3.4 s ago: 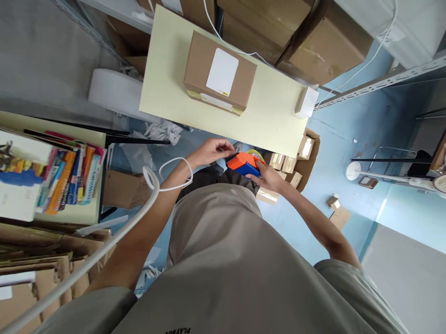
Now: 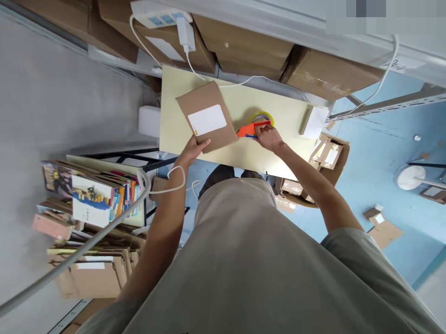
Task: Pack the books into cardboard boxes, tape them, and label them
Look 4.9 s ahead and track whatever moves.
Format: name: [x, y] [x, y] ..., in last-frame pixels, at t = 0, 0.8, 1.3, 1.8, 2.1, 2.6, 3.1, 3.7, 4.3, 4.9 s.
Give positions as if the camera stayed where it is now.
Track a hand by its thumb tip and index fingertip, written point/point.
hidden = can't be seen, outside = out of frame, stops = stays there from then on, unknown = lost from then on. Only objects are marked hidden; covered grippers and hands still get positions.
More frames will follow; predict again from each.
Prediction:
small brown cardboard box with white label: [207, 117] [204, 118] [208, 119] [206, 118] [207, 120] [205, 119] [196, 122] [196, 122] [196, 122] [207, 122]
orange and blue tape dispenser: [256, 126] [230, 146] [266, 131] [240, 143] [258, 143] [261, 120] [267, 108] outside outside outside
left hand: [212, 138]/[206, 131] [243, 112]/[228, 99] [240, 121]/[225, 93] [237, 137]/[237, 124] [239, 137]/[238, 129] [231, 138]/[236, 130] [248, 110]/[250, 112] [219, 63]/[229, 16] [216, 127]/[217, 114] [226, 147]/[226, 134]
right hand: [253, 137]/[257, 125] [225, 156]/[221, 154] [261, 141]/[266, 131] [241, 151]/[238, 145] [256, 150]/[258, 140] [252, 127]/[257, 125] [262, 116]/[267, 121] outside [253, 75]/[254, 65] [238, 140]/[235, 126]

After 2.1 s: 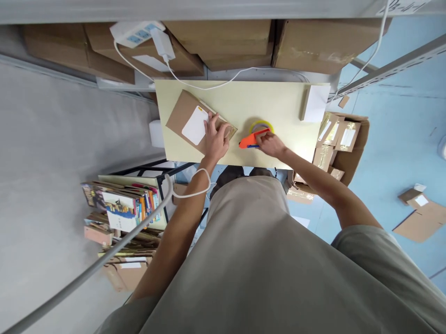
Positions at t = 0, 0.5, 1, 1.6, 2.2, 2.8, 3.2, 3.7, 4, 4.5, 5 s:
small brown cardboard box with white label: [198, 122] [197, 122] [180, 128] [180, 128] [180, 128] [198, 125] [202, 127] [210, 129] [217, 141] [221, 136] [246, 122]
orange and blue tape dispenser: [256, 136] [254, 111] [252, 99] outside outside stops
left hand: [233, 134]/[231, 127] [226, 136]/[230, 127] [225, 106]/[229, 107] [185, 62]/[179, 7] [207, 128]/[206, 115] [221, 147]/[220, 133] [162, 109]/[175, 117] [207, 149]/[199, 137] [211, 137]/[202, 135] [200, 130]/[203, 138] [222, 141]/[223, 136]
right hand: [256, 144]/[257, 134] [246, 121]/[252, 118] [246, 109]/[255, 112] outside [224, 66]/[227, 55] [235, 137]/[230, 123] [222, 164]/[225, 152] [236, 145]/[242, 141] [247, 137]/[250, 145] [245, 134]/[248, 149] [265, 146]/[269, 126]

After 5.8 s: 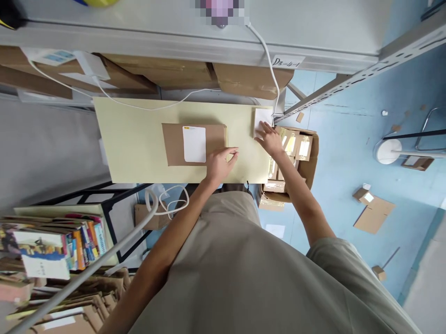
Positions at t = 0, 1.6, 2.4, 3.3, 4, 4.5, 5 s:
white adhesive label: [263, 121] [263, 119] [267, 137] [139, 160] [100, 168] [99, 160] [115, 168]
left hand: [237, 153]/[239, 150] [262, 129]/[261, 116] [259, 128]/[259, 123] [100, 188]/[115, 187] [85, 178]/[96, 178] unknown
right hand: [256, 138]/[253, 133] [269, 96]/[265, 94] [287, 136]/[283, 137] [139, 132]/[157, 140] [78, 172]/[93, 176] [65, 163]/[111, 167] [97, 177]/[127, 179]

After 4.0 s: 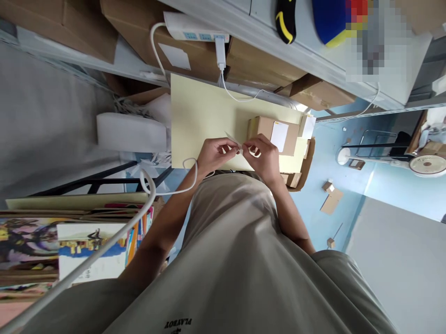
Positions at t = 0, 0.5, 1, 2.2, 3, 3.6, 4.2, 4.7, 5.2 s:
white adhesive label: [237, 144] [251, 136] [257, 145] [293, 145] [277, 137] [274, 135] stops
right hand: [240, 143]/[242, 149] [265, 134]/[264, 142] [273, 147]/[271, 153] [292, 154]/[287, 158] [282, 130]/[279, 138] [276, 130]/[274, 135] [277, 129]/[274, 134] [277, 130]/[274, 131] [266, 129]/[264, 120]

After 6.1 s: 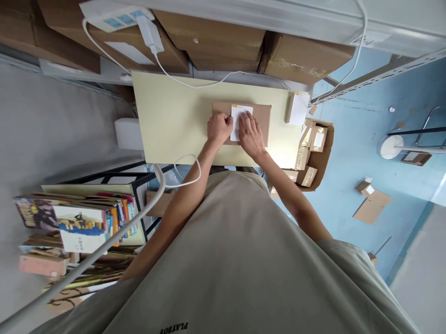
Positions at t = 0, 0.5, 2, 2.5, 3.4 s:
left hand: [231, 118]/[232, 120] [229, 117]/[230, 121] [228, 115]/[231, 124] [236, 140]/[237, 130] [233, 157]/[237, 138]
right hand: [241, 128]/[235, 115] [239, 134]/[233, 123] [225, 149]/[228, 132] [234, 155]/[240, 139] [244, 144]/[247, 128]

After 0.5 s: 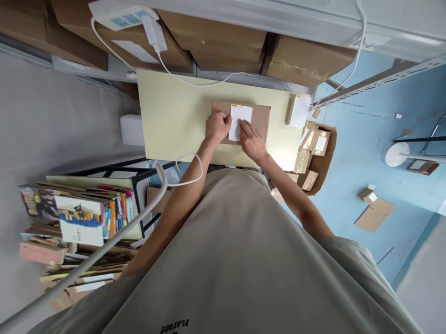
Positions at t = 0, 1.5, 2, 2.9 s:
left hand: [229, 117]/[230, 121] [228, 115]/[231, 124] [235, 140]/[237, 130] [231, 157]/[236, 138]
right hand: [238, 134]/[233, 123] [224, 148]/[227, 132] [232, 155]/[239, 139] [242, 144]/[247, 129]

